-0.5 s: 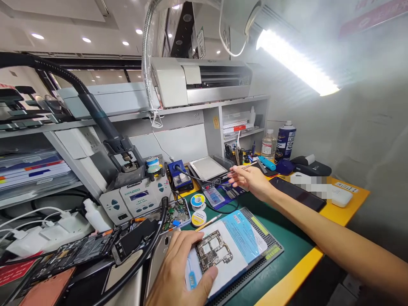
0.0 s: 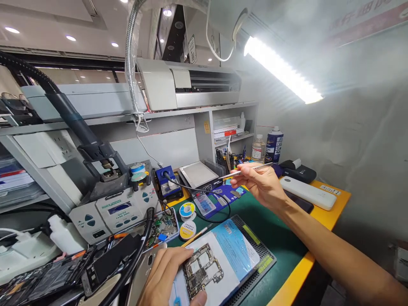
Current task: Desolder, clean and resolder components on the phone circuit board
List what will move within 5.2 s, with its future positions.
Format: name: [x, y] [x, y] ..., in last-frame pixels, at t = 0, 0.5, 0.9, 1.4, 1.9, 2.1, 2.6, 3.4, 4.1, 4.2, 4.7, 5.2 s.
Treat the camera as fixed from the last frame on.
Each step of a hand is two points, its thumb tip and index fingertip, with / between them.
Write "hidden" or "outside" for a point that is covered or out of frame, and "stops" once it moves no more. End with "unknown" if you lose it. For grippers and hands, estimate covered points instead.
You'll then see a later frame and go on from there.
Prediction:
metal tweezers: [244, 171] [229, 181] [220, 194] hidden hidden hidden hidden hidden hidden hidden hidden hidden
grey soldering iron: [171, 179] [171, 179] [171, 179] [171, 179] [169, 174] [180, 160] [212, 172] [223, 201] [218, 214] [218, 213] [221, 212] [223, 215]
right hand: [237, 165]/[232, 168] [220, 179]/[218, 180] [219, 192]/[218, 190] [219, 187]/[219, 183] [151, 176]/[155, 171] [168, 160]/[172, 157] [214, 169]/[210, 172] [207, 195]/[210, 200] [205, 209]/[210, 217] [205, 207]/[210, 218] [206, 214]/[220, 235] [212, 218]/[217, 223]

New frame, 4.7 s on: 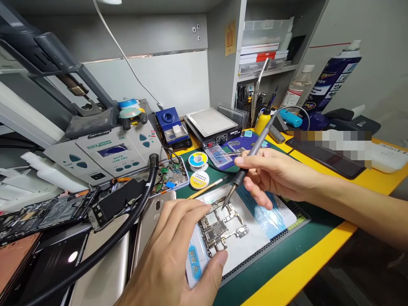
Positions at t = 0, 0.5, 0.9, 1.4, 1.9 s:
grey soldering iron: [247, 164] [248, 168] [251, 168] [253, 171] [256, 171]
left hand: [211, 243]/[214, 212] [207, 243]/[220, 209] [208, 243]/[220, 210] [200, 237]/[214, 213] [200, 230]/[209, 238]
right hand: [231, 164]/[251, 192] [239, 170]/[245, 176] [248, 179]/[242, 175] [252, 186]/[242, 179] [248, 193]/[240, 183]

